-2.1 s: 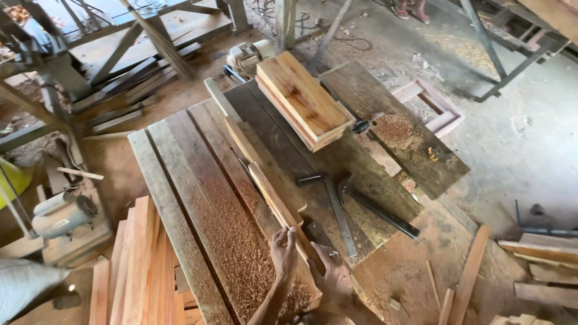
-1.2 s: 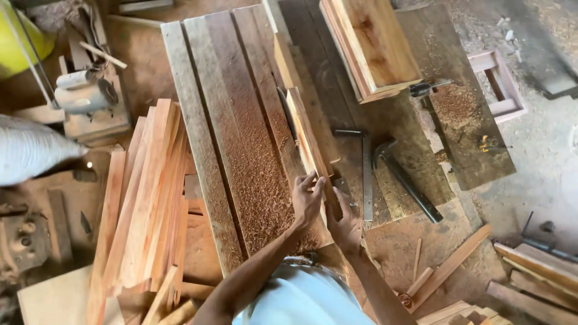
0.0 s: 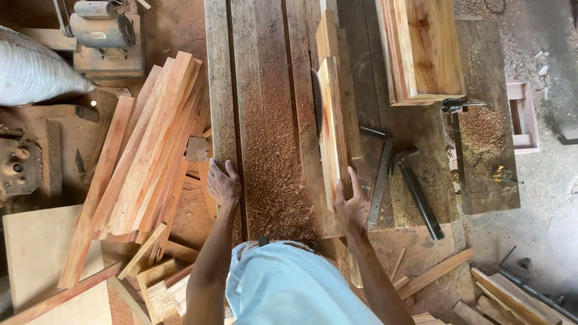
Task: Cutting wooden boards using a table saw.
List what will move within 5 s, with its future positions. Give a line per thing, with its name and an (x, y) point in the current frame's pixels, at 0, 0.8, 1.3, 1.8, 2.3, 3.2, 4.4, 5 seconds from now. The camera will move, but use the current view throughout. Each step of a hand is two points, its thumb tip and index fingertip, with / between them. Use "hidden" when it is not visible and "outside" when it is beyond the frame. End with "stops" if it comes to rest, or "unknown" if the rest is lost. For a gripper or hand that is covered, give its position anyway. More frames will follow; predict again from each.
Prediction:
wooden board with reddish knots: (332, 131) (330, 117) (330, 109) (329, 104) (332, 100) (330, 91) (327, 46) outside
left hand: (228, 162)/(210, 159) (231, 161)/(213, 160) (233, 162)/(215, 160) (233, 161)/(215, 159) (225, 146)/(222, 156) (229, 155)/(225, 168) (229, 161)/(225, 170) (228, 156)/(223, 165)
right hand: (340, 183)/(352, 170) (340, 166)/(352, 153) (341, 156)/(353, 144) (336, 150)/(348, 135) (339, 141)/(350, 129) (338, 128)/(350, 115) (338, 81)/(348, 67) (330, 13)/(341, 1)

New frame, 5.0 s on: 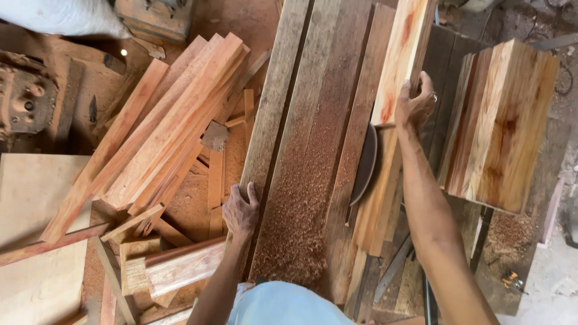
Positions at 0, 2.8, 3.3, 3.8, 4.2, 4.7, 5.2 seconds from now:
wooden board with reddish knots: (405, 54) hidden hidden hidden hidden (529, 197) (529, 197)
pale wooden board with orange streak: (185, 269) (185, 269) (157, 268) outside (250, 315) outside outside
left hand: (250, 185)/(242, 189) (223, 244)/(221, 249) (185, 243)/(190, 246) (168, 282)/(169, 282) (272, 305)/(278, 292) (297, 256)/(299, 233) (371, 234)/(367, 218)

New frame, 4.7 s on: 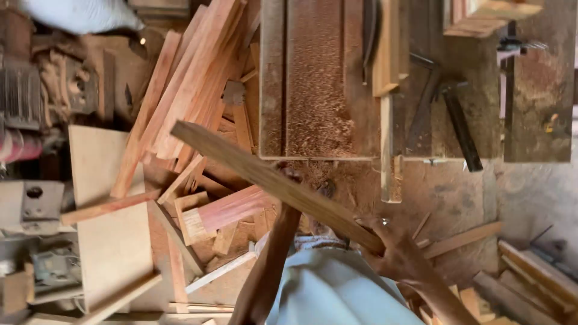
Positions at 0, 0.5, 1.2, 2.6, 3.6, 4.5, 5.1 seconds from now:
pale wooden board with orange streak: (275, 187) (363, 175) (358, 147) (353, 141) (361, 122) (364, 113) (359, 110)
left hand: (264, 171)/(268, 155) (350, 137)/(345, 127) (356, 122)/(347, 115) (347, 115)/(338, 109) (355, 98)/(348, 96) (367, 101)/(352, 100) (361, 90)/(350, 92)
right hand: (357, 243)/(358, 215) (369, 246)/(382, 229) (357, 216)/(371, 199) (360, 204)/(375, 190) (364, 186)/(381, 170) (366, 169)/(379, 154) (359, 163)/(373, 148)

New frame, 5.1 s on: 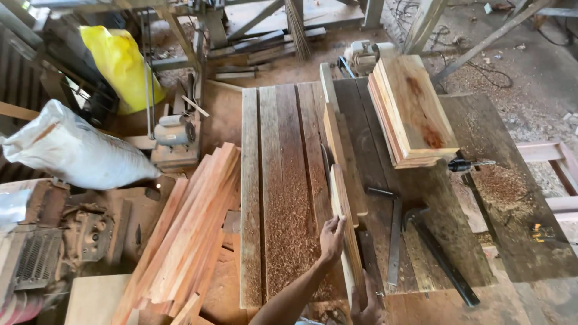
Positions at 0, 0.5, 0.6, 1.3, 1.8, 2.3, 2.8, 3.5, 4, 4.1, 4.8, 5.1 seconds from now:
pale wooden board with orange streak: (347, 233) (348, 231) (349, 231) (348, 229) (346, 220) (347, 218) (350, 211) (341, 202) (342, 197) (343, 197) (341, 192) (341, 188)
left hand: (343, 218)/(337, 217) (345, 215)/(339, 214) (345, 216)/(340, 215) (346, 212)/(342, 213) (343, 219)/(341, 217) (345, 218)/(341, 216) (260, 236)/(244, 235) (252, 234)/(248, 246) (252, 237)/(249, 248) stops
right hand: (356, 287)/(366, 270) (353, 279)/(365, 267) (354, 280)/(365, 268) (356, 277)/(367, 263) (351, 276)/(361, 263) (350, 276)/(362, 263) (360, 261)/(367, 248) (352, 248)/(361, 235) (352, 242)/(361, 229) (353, 241)/(361, 229) (351, 234)/(361, 220) (352, 229)/(362, 217)

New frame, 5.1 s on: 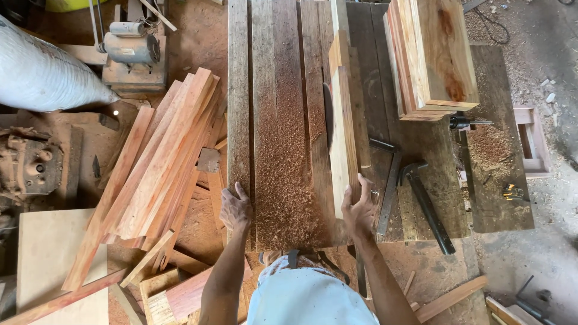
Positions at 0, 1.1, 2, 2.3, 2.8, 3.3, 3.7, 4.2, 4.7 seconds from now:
pale wooden board with orange streak: (344, 141) (342, 127) (342, 118) (341, 115) (339, 111) (339, 105) (339, 102) (338, 95) (336, 97)
right hand: (350, 187)/(361, 175) (349, 172)/(358, 162) (349, 162)/(360, 151) (348, 159)/(359, 147) (348, 153)/(357, 140) (347, 147)/(358, 134) (347, 143)/(358, 130) (347, 138)/(358, 125) (345, 133)/(355, 120)

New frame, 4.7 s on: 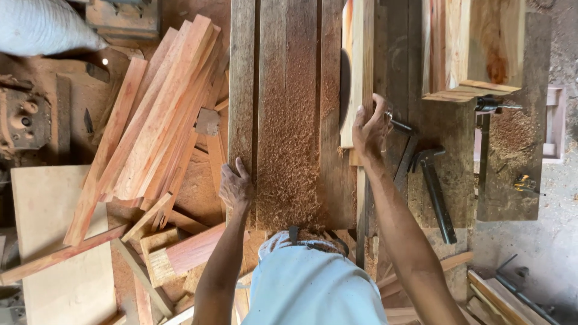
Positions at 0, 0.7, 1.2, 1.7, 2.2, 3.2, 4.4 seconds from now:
pale wooden board with orange streak: (359, 63) (358, 60) (358, 50) (360, 42) (360, 46) outside (313, 138)
left hand: (239, 161)/(233, 171) (239, 161)/(234, 171) (238, 162)/(234, 172) (237, 163)/(233, 172) (238, 162)/(232, 172) (232, 156)/(224, 162) (315, 147)/(291, 120)
right hand: (362, 108)/(376, 95) (363, 100)/(376, 86) (363, 94)/(375, 80) (363, 86)/(375, 73) (364, 74)/(375, 62) outside unknown

